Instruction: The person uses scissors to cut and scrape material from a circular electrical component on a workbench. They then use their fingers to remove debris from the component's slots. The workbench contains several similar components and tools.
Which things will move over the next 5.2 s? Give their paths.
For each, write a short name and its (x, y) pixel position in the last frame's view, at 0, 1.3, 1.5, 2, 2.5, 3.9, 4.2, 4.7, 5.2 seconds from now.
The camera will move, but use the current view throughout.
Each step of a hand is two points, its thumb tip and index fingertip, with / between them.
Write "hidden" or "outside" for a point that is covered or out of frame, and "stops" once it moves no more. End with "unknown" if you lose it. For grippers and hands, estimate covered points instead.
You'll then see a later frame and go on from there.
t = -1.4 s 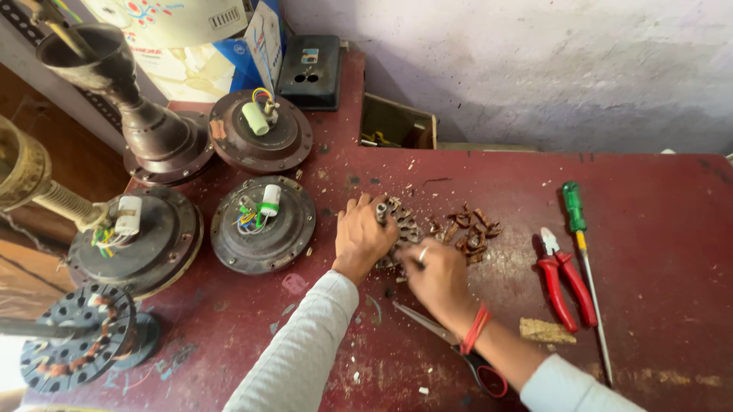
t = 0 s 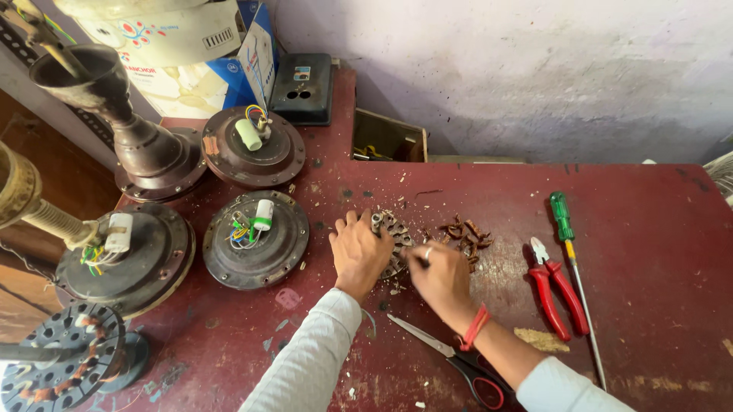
small dark scraping tool: (419, 261) (421, 259) (414, 269) (408, 282) (409, 272) (406, 281) stops
right hand: (406, 256)/(406, 256) (411, 255)/(405, 254) (404, 262)/(405, 259) (398, 272)/(403, 270) (398, 261)/(398, 260) (392, 272)/(397, 274) (397, 268)/(400, 267) (396, 269)/(400, 272) (396, 270)/(401, 274)

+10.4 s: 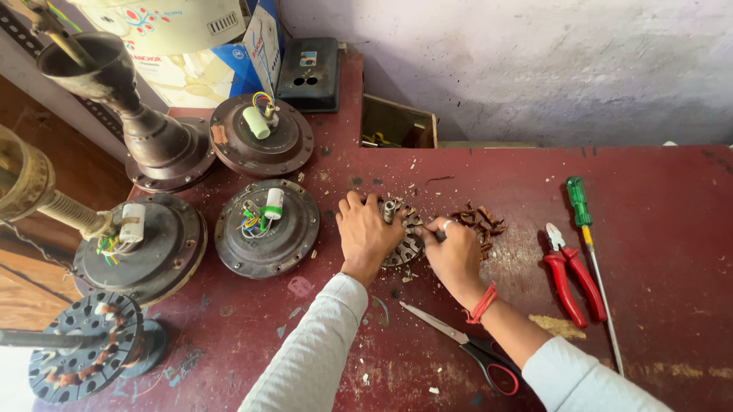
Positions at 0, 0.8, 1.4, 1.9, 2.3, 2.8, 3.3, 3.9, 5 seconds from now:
small dark scraping tool: (434, 233) (428, 233) (429, 237) (430, 245) (450, 234) (433, 243) (425, 259) (440, 239) (435, 238)
left hand: (403, 213)/(373, 204) (401, 214)/(370, 204) (402, 214)/(373, 206) (408, 216)/(386, 197) (400, 225)/(370, 206) (401, 210)/(379, 210) (406, 214)/(377, 206) (404, 212)/(374, 208) (402, 214)/(371, 210)
right hand: (420, 240)/(421, 244) (419, 235)/(415, 238) (422, 240)/(415, 240) (413, 246)/(419, 248) (431, 231)/(432, 235) (411, 242)/(414, 239) (412, 251)/(408, 252) (423, 238)/(422, 241) (423, 237)/(416, 240)

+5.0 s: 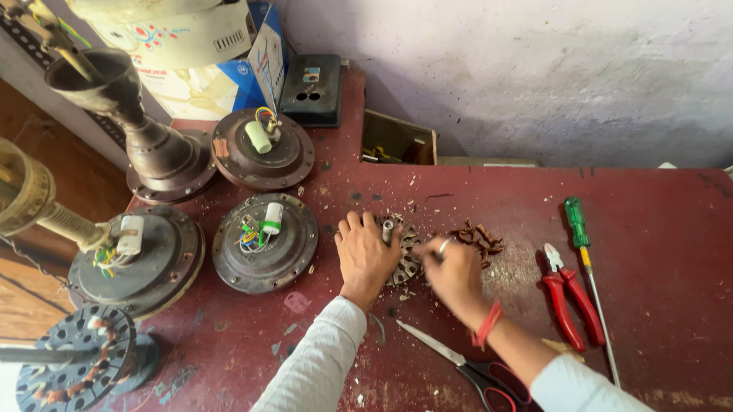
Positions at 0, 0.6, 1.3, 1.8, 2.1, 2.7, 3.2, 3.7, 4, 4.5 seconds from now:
small dark scraping tool: (433, 254) (432, 248) (420, 274) (415, 281) (418, 278) (425, 262) (415, 282) (412, 279) (412, 285) (418, 274)
right hand: (421, 253)/(414, 255) (416, 255)/(415, 256) (408, 268)/(408, 269) (403, 268)/(406, 268) (403, 266)/(410, 268) (414, 259)/(408, 263) (399, 270)/(405, 271) (402, 269)/(406, 274) (400, 275)/(405, 276) (411, 268)/(408, 269)

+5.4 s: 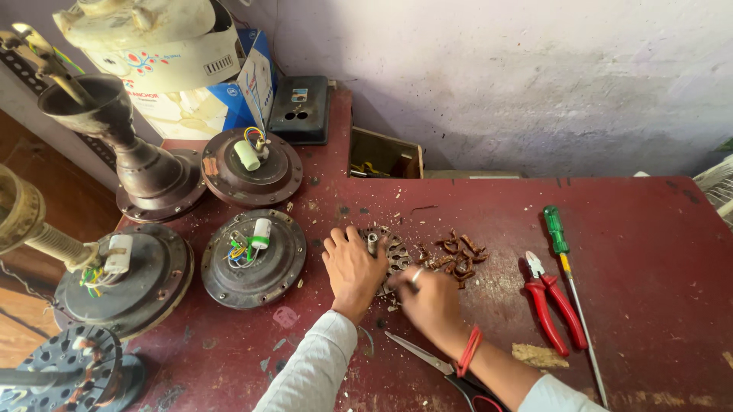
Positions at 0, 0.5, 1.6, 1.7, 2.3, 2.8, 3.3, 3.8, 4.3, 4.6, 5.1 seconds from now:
small dark scraping tool: (408, 285) (400, 291) (400, 291) (414, 275) (411, 270) (447, 254) (420, 280) (410, 286) (400, 292) (407, 291) (405, 288)
left hand: (385, 239)/(353, 239) (388, 243)/(359, 233) (391, 243)/(365, 231) (391, 245)/(365, 230) (390, 251)/(369, 226) (386, 251)/(347, 240) (390, 247)/(365, 224) stops
right hand: (397, 280)/(393, 280) (389, 278)/(392, 281) (391, 277)/(395, 281) (403, 271)/(397, 274) (395, 268)/(397, 272) (426, 251)/(427, 255) (398, 278)/(402, 279) (398, 281)/(394, 280) (390, 280)/(393, 281) (394, 281)/(398, 282) (398, 275)/(397, 279)

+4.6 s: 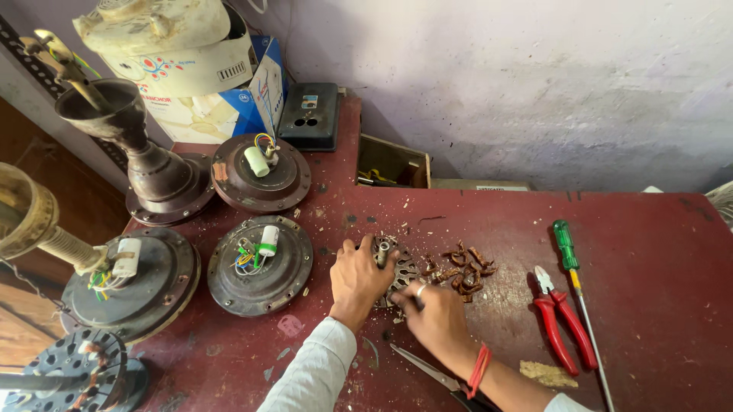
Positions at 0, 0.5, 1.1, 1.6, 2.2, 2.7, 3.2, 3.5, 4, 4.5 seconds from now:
small dark scraping tool: (412, 301) (410, 298) (411, 300) (412, 297) (411, 300) (408, 299) (408, 291) (411, 293) (426, 276) (429, 271)
right hand: (399, 291)/(403, 292) (404, 285)/(402, 288) (397, 286)/(403, 289) (401, 286)/(406, 292) (399, 286)/(403, 289) (400, 289)/(398, 289) (398, 287)/(400, 292) (405, 287)/(400, 289) (412, 277)/(414, 284) (413, 277)/(412, 280)

